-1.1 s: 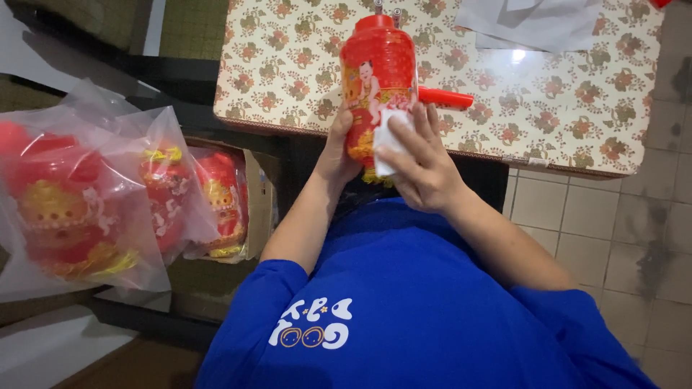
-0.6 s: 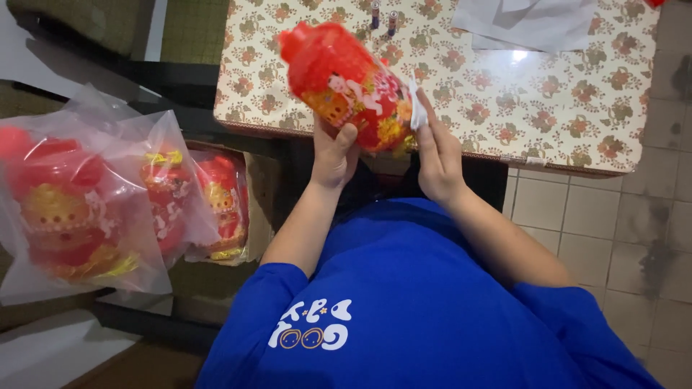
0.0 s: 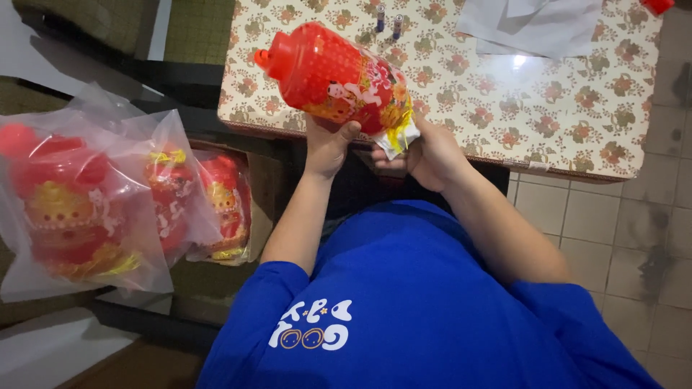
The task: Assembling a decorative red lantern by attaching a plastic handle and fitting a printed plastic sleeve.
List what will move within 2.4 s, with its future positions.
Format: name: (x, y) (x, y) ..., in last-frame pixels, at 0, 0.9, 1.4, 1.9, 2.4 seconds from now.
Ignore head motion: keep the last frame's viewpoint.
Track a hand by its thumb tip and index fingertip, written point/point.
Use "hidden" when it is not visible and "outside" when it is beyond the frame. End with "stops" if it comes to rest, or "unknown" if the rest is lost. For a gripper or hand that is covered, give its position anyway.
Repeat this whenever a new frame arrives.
red printed lantern with gold tassel: (341, 82) (350, 89) (300, 84) (279, 81) (262, 67)
small white wipe: (398, 137) (410, 94) (411, 71) (419, 74) hidden
red plastic lantern handle: (263, 58) (283, 55) (352, 59) (335, 61) (334, 44)
left hand: (365, 121)/(330, 75) (371, 137)/(334, 95) (285, 113)/(278, 71) (286, 101)/(246, 57) (273, 86)/(212, 31)
right hand: (409, 108)/(380, 126) (405, 99)/(390, 66) (394, 74)/(411, 40) (341, 70)/(352, 71) (351, 43)/(349, 33)

